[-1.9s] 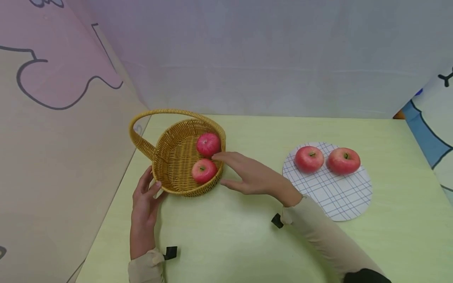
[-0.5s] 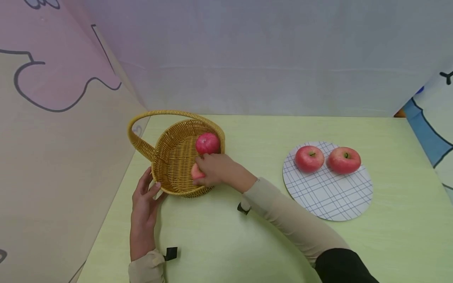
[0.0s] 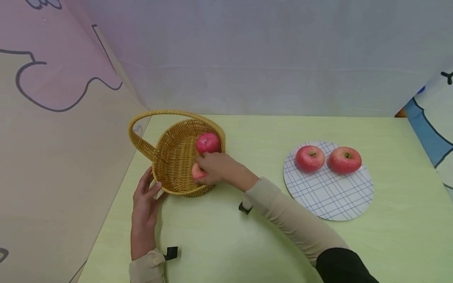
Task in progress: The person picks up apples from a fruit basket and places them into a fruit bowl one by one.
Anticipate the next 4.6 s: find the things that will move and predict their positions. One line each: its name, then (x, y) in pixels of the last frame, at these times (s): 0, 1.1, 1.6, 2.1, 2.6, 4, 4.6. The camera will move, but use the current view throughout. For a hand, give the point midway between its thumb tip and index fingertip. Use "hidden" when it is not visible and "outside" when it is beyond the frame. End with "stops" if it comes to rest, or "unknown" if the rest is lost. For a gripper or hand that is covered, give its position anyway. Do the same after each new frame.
light red apple with green stem: (203, 171) (206, 169) (226, 169) (247, 170) (269, 171) (338, 186) (344, 189)
right hand: (194, 171) (200, 168) (218, 170) (241, 170) (265, 169) (337, 179) (345, 181)

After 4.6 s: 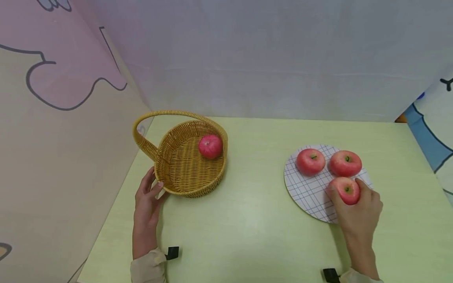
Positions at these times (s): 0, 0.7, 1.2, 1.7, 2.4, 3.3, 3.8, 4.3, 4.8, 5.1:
right hand: (345, 184) (343, 182) (343, 180) (345, 178) (324, 182) (274, 178) (242, 177) (216, 174) (201, 161) (197, 155)

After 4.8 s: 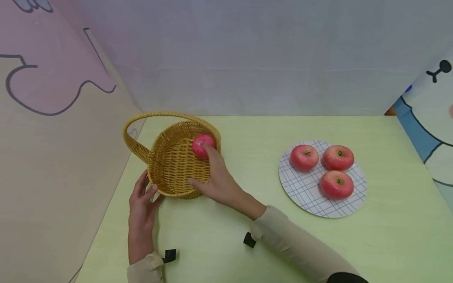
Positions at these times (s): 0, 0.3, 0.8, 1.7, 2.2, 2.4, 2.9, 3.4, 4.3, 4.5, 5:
deep pinkish-red apple: (204, 146) (204, 146) (204, 146) (194, 145) (193, 143) (191, 143) (186, 147) (188, 152) (203, 163) (207, 164) (224, 166)
right hand: (195, 162) (191, 156) (190, 147) (193, 142) (190, 140) (189, 141) (183, 146) (184, 150) (197, 162) (201, 164) (218, 165)

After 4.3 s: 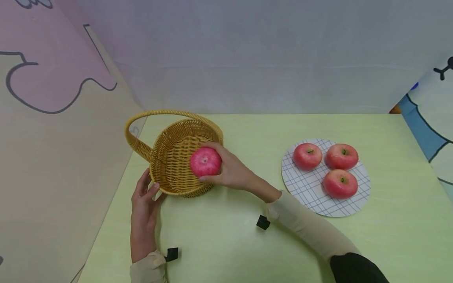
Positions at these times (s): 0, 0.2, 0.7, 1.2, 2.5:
deep pinkish-red apple: (205, 163) (210, 164) (227, 165) (247, 167) (296, 177)
right hand: (199, 161) (203, 163) (221, 165) (242, 167) (294, 175)

